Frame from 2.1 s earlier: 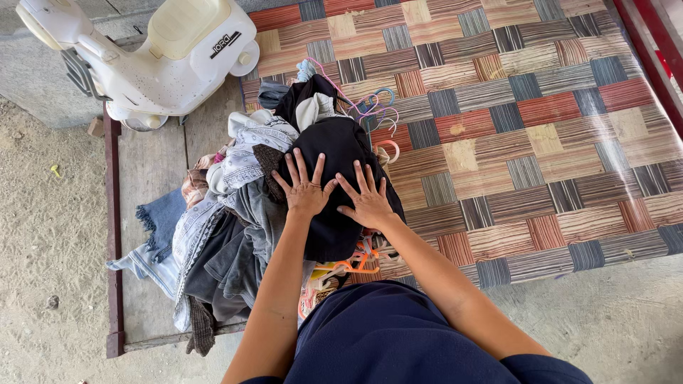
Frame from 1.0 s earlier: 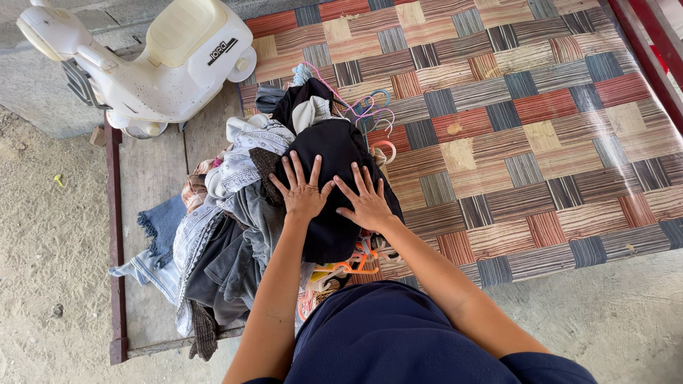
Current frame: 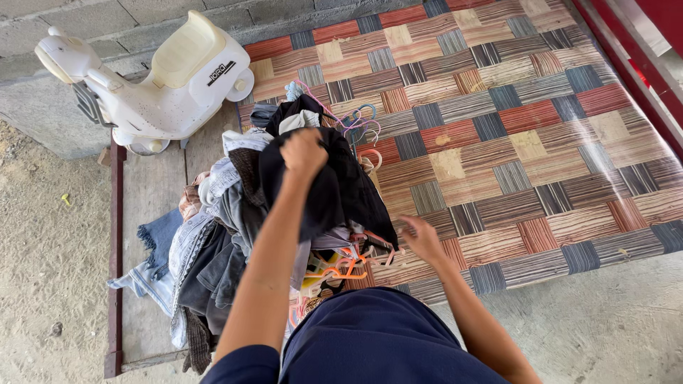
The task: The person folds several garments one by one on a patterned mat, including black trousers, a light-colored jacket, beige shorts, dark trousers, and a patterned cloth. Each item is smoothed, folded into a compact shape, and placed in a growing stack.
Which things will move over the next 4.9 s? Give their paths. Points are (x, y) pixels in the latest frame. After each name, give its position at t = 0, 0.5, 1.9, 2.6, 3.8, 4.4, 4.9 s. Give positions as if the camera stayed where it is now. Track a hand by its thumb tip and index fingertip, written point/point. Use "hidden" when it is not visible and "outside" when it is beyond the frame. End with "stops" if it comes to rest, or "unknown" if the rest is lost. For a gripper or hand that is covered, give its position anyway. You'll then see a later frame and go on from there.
black shorts: (329, 187) (320, 181) (283, 219) (280, 223) (284, 220) (284, 219) (272, 209)
tangled coral and beige hangers: hidden hidden hidden (382, 203) (403, 178) (424, 191) (435, 188)
left hand: (316, 146)/(320, 138) (272, 130)/(281, 121) (263, 209)/(263, 200) (355, 185)/(338, 159) (427, 297)/(418, 274) (370, 297)/(369, 294) (304, 217)/(299, 213)
right hand: (400, 231)/(397, 217) (360, 220)/(374, 171) (364, 242)/(361, 246) (421, 237)/(412, 245) (427, 204)/(411, 204) (446, 183)/(431, 185) (441, 209)/(439, 209)

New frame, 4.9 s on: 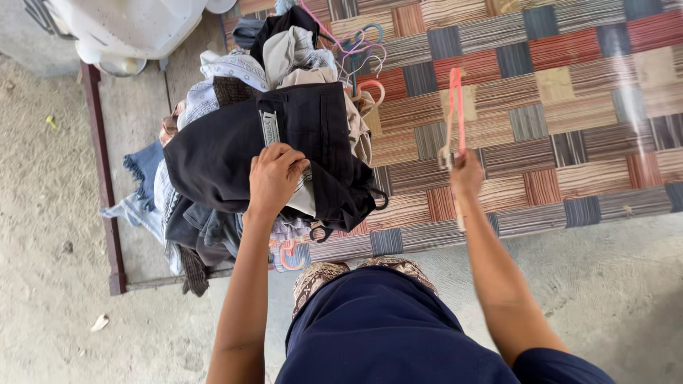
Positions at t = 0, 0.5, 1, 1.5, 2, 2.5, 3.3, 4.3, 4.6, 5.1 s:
black shorts: (272, 149) (236, 123) (267, 138) (429, 177) (527, 94) (607, 57) (553, 77) (511, 52) (486, 117) (478, 92)
tangled coral and beige hangers: (456, 133) (349, 148) (346, 165) stops
left hand: (307, 161)/(302, 157) (246, 161)/(245, 140) (348, 153)/(353, 129) (487, 111)/(516, 36) (580, 32)/(599, 17) (546, 12)/(545, 1) (461, 150)/(443, 135) (425, 123)/(417, 107) (439, 196)/(440, 189) (402, 163)/(395, 167)
right hand: (458, 157)/(456, 157) (369, 167)/(371, 172) (366, 188)/(376, 168) (563, 149)/(556, 125) (608, 114)/(608, 106) outside (561, 8)/outside (653, 66)/(665, 68) (632, 133)/(642, 128) (551, 32)/(555, 26)

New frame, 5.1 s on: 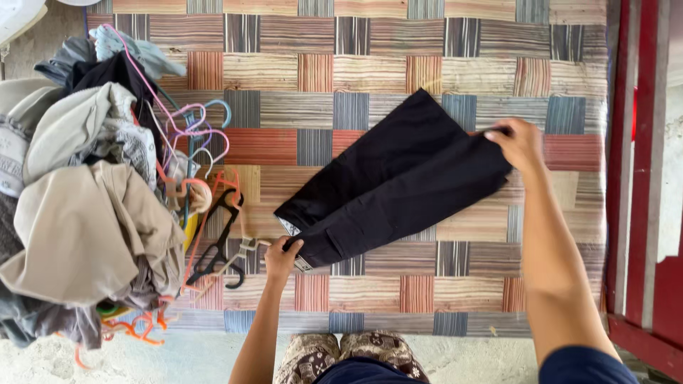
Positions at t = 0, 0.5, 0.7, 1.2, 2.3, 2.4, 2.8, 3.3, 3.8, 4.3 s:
black shorts: (395, 183) (384, 191) (388, 185) (520, 178) (441, 250) (443, 247) (437, 251) (428, 245) (419, 244) (397, 228)
left hand: (300, 244)/(295, 243) (298, 230)/(289, 225) (294, 220)/(285, 220) (349, 168)/(342, 158) (391, 255)/(399, 234) (428, 269)/(438, 246) (415, 236)/(419, 216) (457, 226)/(471, 212) (455, 265)/(451, 230) (406, 286)/(414, 264)
right hand: (488, 135)/(495, 127) (424, 115)/(426, 107) (446, 117)/(453, 108) (671, 240)/(682, 231) (476, 280)/(487, 266) (439, 258)/(446, 239) (508, 268)/(523, 252) (519, 281)/(536, 288) (496, 267)/(502, 265) (454, 235)/(448, 225)

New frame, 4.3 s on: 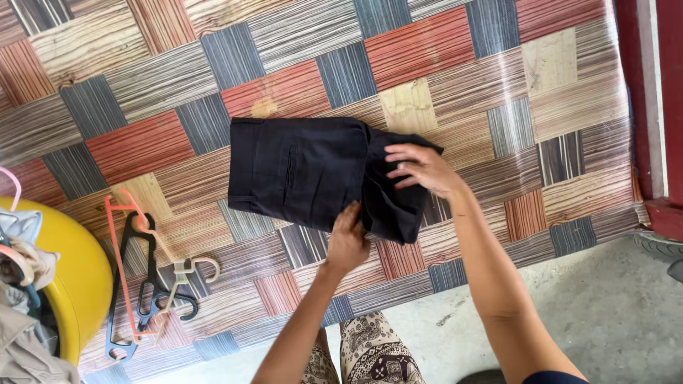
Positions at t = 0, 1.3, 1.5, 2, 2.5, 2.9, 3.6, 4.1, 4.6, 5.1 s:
black shorts: (333, 176) (325, 181) (330, 176) (345, 181) (410, 187) (386, 178) (393, 177) (392, 171) (414, 184) (396, 175)
left hand: (364, 235)/(366, 208) (409, 227)/(393, 193) (391, 201)/(368, 169) (412, 175)/(386, 143) (347, 163)/(365, 149) (361, 163)/(362, 155) (388, 198)/(374, 164) (369, 127)/(397, 143) (361, 160)/(348, 144) (365, 161)/(352, 157)
right hand: (397, 166)/(389, 152) (374, 160)/(379, 132) (381, 151)/(391, 122) (416, 202)/(425, 173) (443, 208)/(474, 168) (396, 185)/(410, 158) (468, 129)/(497, 116) (420, 203)/(420, 173) (392, 239)/(384, 214) (441, 160)/(452, 157)

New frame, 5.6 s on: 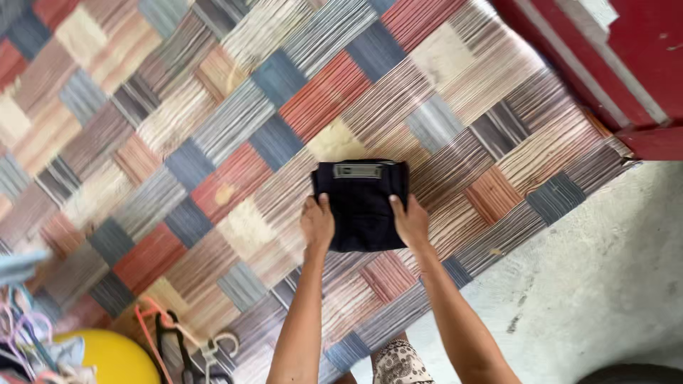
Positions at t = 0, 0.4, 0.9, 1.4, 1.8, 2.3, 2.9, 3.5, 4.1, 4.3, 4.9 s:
black shorts: (362, 205) (519, 105) (492, 98) (497, 80) stops
mauve shorts: hidden hidden hidden hidden outside outside outside outside (167, 304) (168, 311) (161, 298)
beige shorts: outside outside outside outside outside outside outside (171, 301) hidden hidden hidden
pink and orange plastic hangers: hidden hidden hidden hidden hidden outside outside outside outside outside (202, 373)
left hand: (324, 191)/(317, 199) (487, 71)/(467, 65) (492, 112)/(500, 78) (408, 157)/(397, 123) (252, 271)/(222, 247) outside outside outside outside outside outside
right hand: (394, 193)/(408, 197) (546, 129)/(540, 144) (495, 113)/(524, 98) (462, 146)/(500, 128) (301, 235)/(314, 199) outside/(61, 383) outside (238, 250)/(245, 213) (151, 297)/(157, 265) (238, 296)/(245, 286) (238, 367)/(241, 366)

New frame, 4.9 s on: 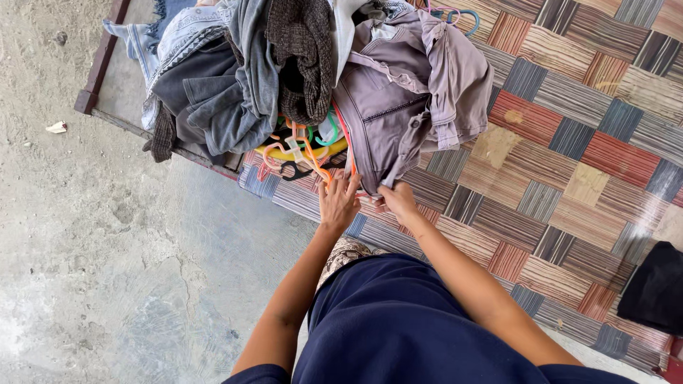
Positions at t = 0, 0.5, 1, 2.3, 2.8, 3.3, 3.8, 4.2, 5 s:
mauve shorts: (411, 96) (412, 93) (422, 78) (423, 116) (532, 106) (631, 197) (605, 173) (674, 171) (671, 214)
pink and orange plastic hangers: (337, 155) (351, 158) (350, 131) (346, 126) (344, 99) (364, 87) stops
left hand: (354, 198)/(357, 175) (372, 189)/(369, 175) (360, 183)/(355, 176) (358, 96)/(350, 84) (354, 77)/(338, 78) (630, 201)/outside outside (664, 102)/outside (624, 77)/(650, 59)
right hand: (379, 187)/(376, 190) (396, 190)/(392, 192) (443, 161)/(443, 143) (392, 55)/(396, 48) (668, 77)/(658, 67) outside (637, 239)/(676, 234) outside (625, 284)/(638, 276)

